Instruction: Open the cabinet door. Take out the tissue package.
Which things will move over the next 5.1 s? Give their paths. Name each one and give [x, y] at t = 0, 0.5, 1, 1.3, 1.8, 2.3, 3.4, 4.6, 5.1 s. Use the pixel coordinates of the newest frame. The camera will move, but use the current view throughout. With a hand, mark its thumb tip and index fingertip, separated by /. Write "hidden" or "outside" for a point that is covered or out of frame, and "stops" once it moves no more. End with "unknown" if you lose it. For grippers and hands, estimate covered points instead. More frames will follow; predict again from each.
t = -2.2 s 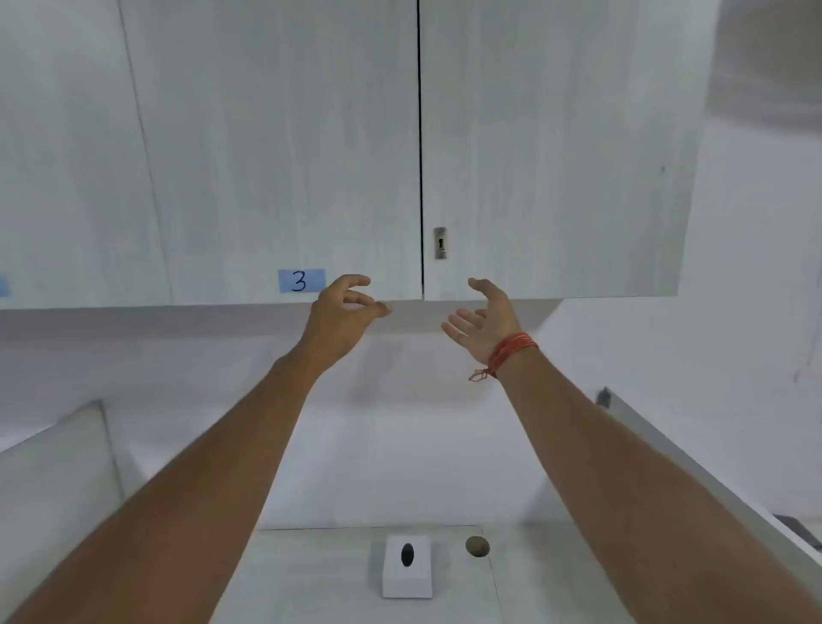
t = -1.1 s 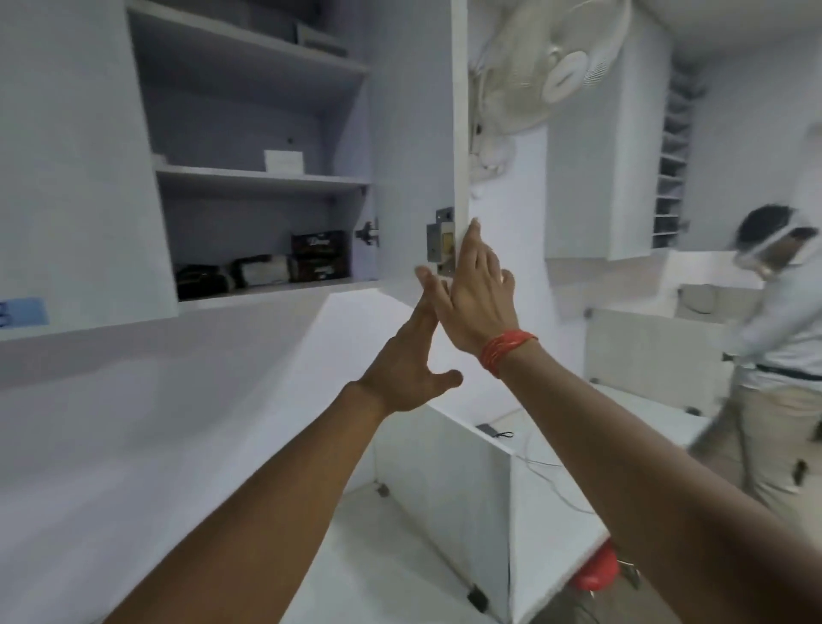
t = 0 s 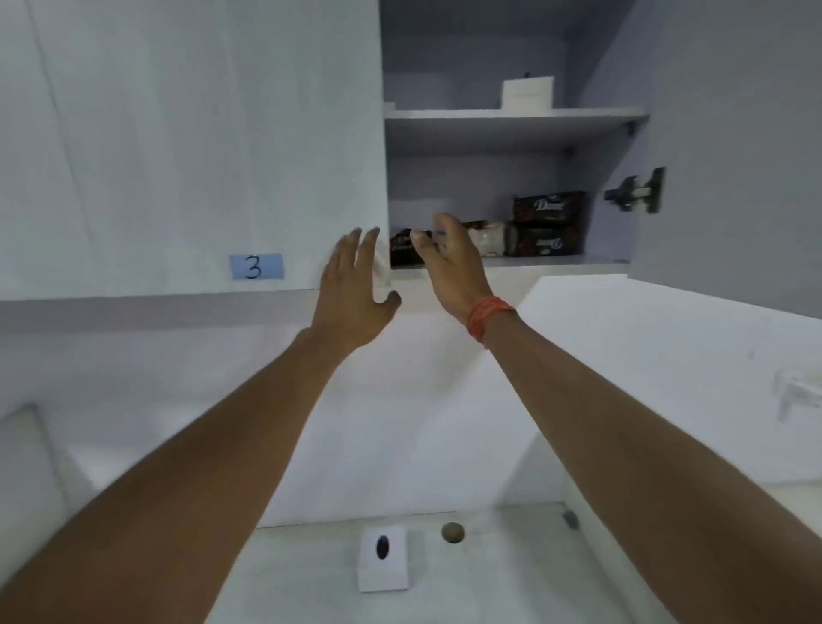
cabinet door labeled 3: [225, 144] [229, 139] [74, 116] outside outside outside outside hidden hidden
Dove plastic tissue package: [406, 247] [406, 247] [406, 247] [406, 247] [406, 247] [406, 247] [392, 250] [388, 560] [388, 560]
thick stack of white tissues: hidden hidden hidden hidden hidden hidden hidden [398, 564] [400, 593]
left hand: [398, 294]/[373, 229] [374, 283]/[345, 225] [122, 346]/[26, 242] outside outside outside [327, 275]/[306, 243] [386, 623]/[391, 593] outside
right hand: [416, 234]/[433, 219] [392, 185]/[371, 214] [89, 202]/[58, 224] outside outside outside [411, 222]/[420, 232] [445, 563]/[458, 564] [426, 581]/[426, 584]

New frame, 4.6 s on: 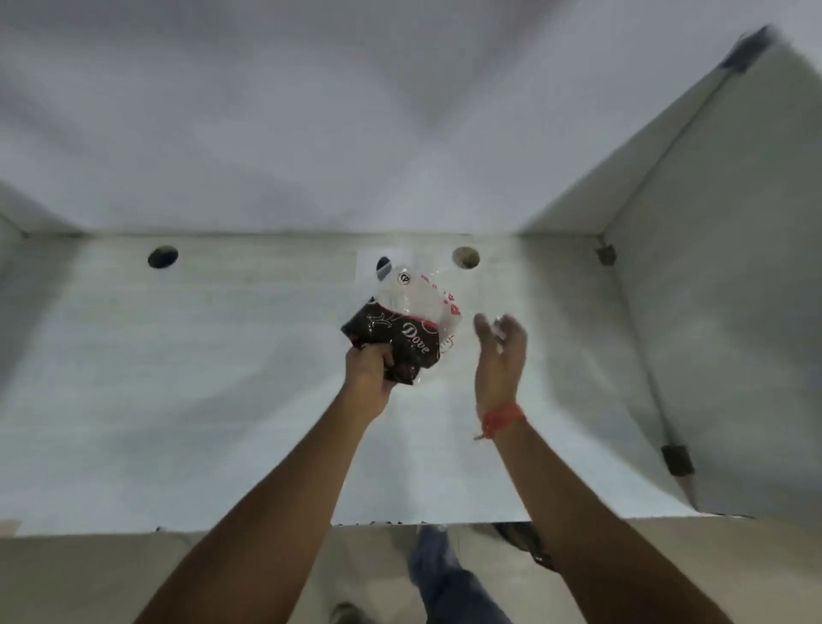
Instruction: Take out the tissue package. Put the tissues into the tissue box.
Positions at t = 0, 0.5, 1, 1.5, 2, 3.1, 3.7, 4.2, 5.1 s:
Dove plastic tissue package: [403, 327] [401, 323] [353, 315] [287, 289] [276, 247] stops
white tissue box with oval slot: [380, 268] [380, 268] [380, 268] [380, 268] [380, 268] [403, 305] [446, 304] [480, 327] [437, 356]
gray square tissue box base: hidden hidden hidden hidden hidden [350, 298] [329, 308] stops
thick stack of white tissues: [414, 315] [411, 333] [440, 309] [403, 355] [396, 353] [400, 362] [400, 362] [409, 361] [391, 349]
left hand: [394, 366]/[401, 336] [379, 377]/[392, 358] [327, 368]/[339, 351] [292, 350]/[299, 350] [376, 356]/[368, 365] [355, 294]/[356, 284] [368, 321]/[322, 306] [408, 371]/[390, 373] [396, 375]/[394, 342]
right hand: [476, 317]/[490, 316] [442, 320]/[441, 322] [453, 311]/[452, 309] [414, 357]/[416, 353] [394, 350]/[444, 317] [418, 274]/[404, 294] [473, 285]/[454, 297] [504, 309]/[490, 324] [452, 337]/[421, 372]

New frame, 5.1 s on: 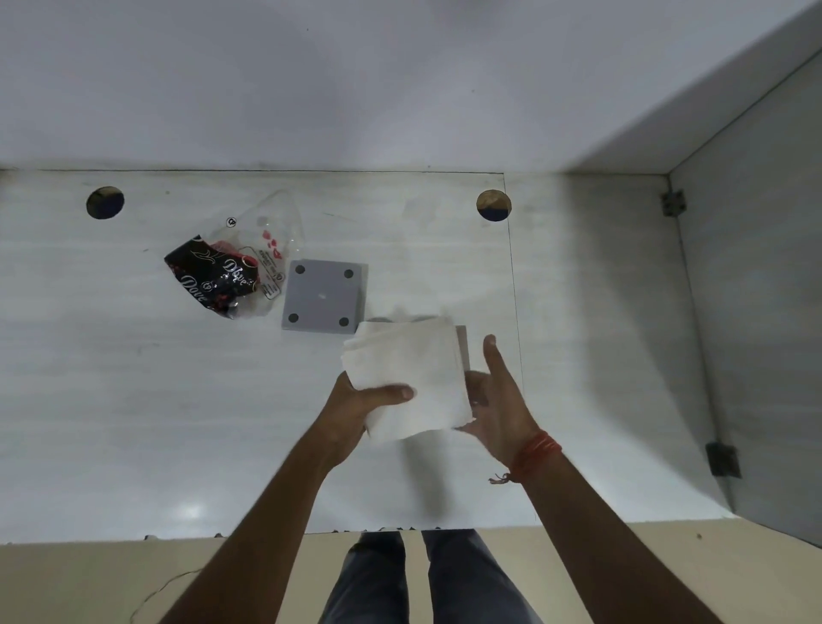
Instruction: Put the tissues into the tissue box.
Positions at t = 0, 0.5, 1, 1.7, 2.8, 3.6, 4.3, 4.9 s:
white tissue box with oval slot: [460, 354] [429, 325] [424, 325] [429, 358] [416, 358] [454, 351] [457, 339] [447, 344]
thick stack of white tissues: [408, 378] [429, 384] [431, 387] [428, 356] [416, 358] [454, 351] [458, 339] [449, 343]
thin bunch of white tissues: hidden [358, 346] [358, 346] [358, 346] [358, 346] [377, 358] [366, 342] [434, 355]
left hand: [413, 397]/[408, 350] [431, 397]/[428, 356] [427, 376]/[409, 343] [398, 356]/[397, 347] [365, 347]/[351, 335] [371, 353]/[365, 352] [346, 355]/[325, 339] [420, 370]/[394, 333]
right hand: [483, 338]/[440, 374] [478, 343]/[461, 344] [451, 363]/[438, 349] [454, 334]/[462, 326] [454, 364]/[448, 328] [489, 373]/[485, 340] [493, 364]/[489, 329] [477, 343]/[483, 331]

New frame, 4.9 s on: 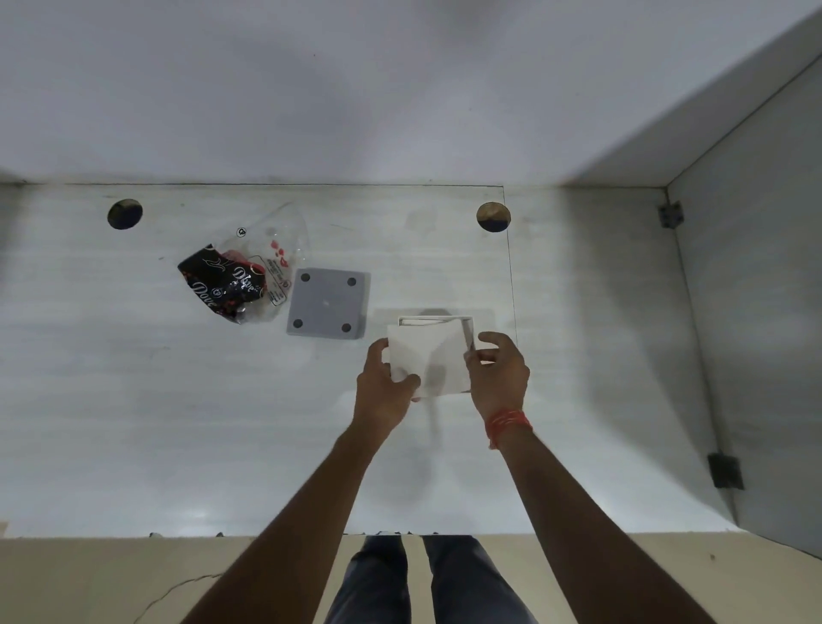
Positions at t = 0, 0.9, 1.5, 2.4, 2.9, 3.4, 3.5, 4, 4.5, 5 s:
Dove plastic tissue package: [242, 273] [242, 273] [242, 273] [242, 273] [242, 273] [242, 273] [242, 273] [242, 273] [242, 273] [241, 295]
white tissue box with oval slot: [443, 350] [434, 355] [434, 355] [437, 359] [437, 360] [406, 332] [414, 298] [425, 248] stops
gray square tissue box base: [329, 304] [329, 304] [353, 311] [437, 354] [437, 357] hidden hidden hidden hidden hidden
left hand: [417, 376]/[393, 340] [409, 344]/[404, 326] [398, 342]/[316, 306] [405, 368]/[394, 347] [410, 370]/[410, 306] [370, 306]/[368, 304] [377, 273]/[373, 265] [404, 251]/[396, 222] [183, 292]/[183, 307] [210, 329]/[213, 317]
right hand: [472, 350]/[479, 339] [450, 369]/[461, 350] [447, 344]/[457, 330] [466, 343]/[474, 338] [467, 350]/[458, 321] [433, 299]/[444, 295] [443, 262]/[445, 264] [447, 250]/[451, 230] [296, 236]/[315, 214] [299, 284]/[294, 276]

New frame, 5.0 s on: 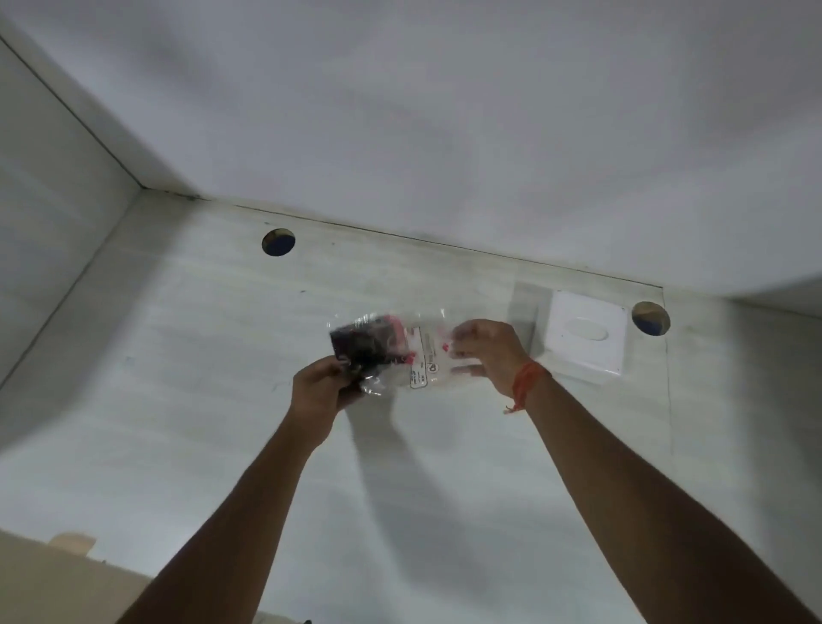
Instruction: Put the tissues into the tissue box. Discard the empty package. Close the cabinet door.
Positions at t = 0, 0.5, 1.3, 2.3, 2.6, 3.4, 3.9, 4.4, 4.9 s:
Dove plastic tissue package: [396, 352] outside outside outside hidden hidden hidden hidden hidden
left hand: [354, 381]/[363, 369] outside outside outside outside unknown
right hand: [454, 353]/[452, 344] [641, 574]/[634, 556] outside outside outside unknown

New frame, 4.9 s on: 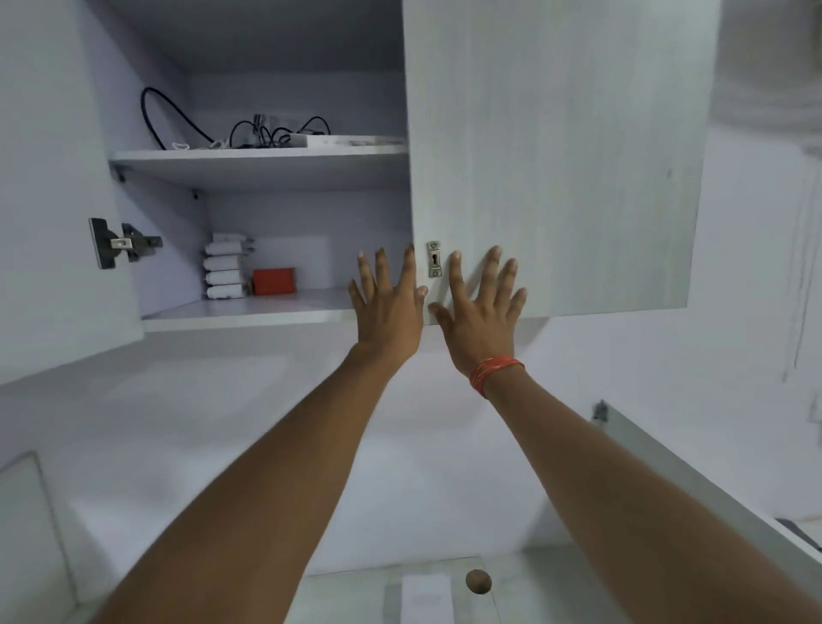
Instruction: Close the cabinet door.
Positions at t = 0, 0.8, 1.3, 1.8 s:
cabinet door with keyhole: [559, 157] [477, 166] stops
cabinet door labeled 3: [58, 180] [58, 180] outside [195, 128]
left hand: [422, 285]/[405, 244] outside unknown
right hand: [439, 301]/[461, 254] [80, 399]/[140, 310] outside [353, 310]/[366, 263]

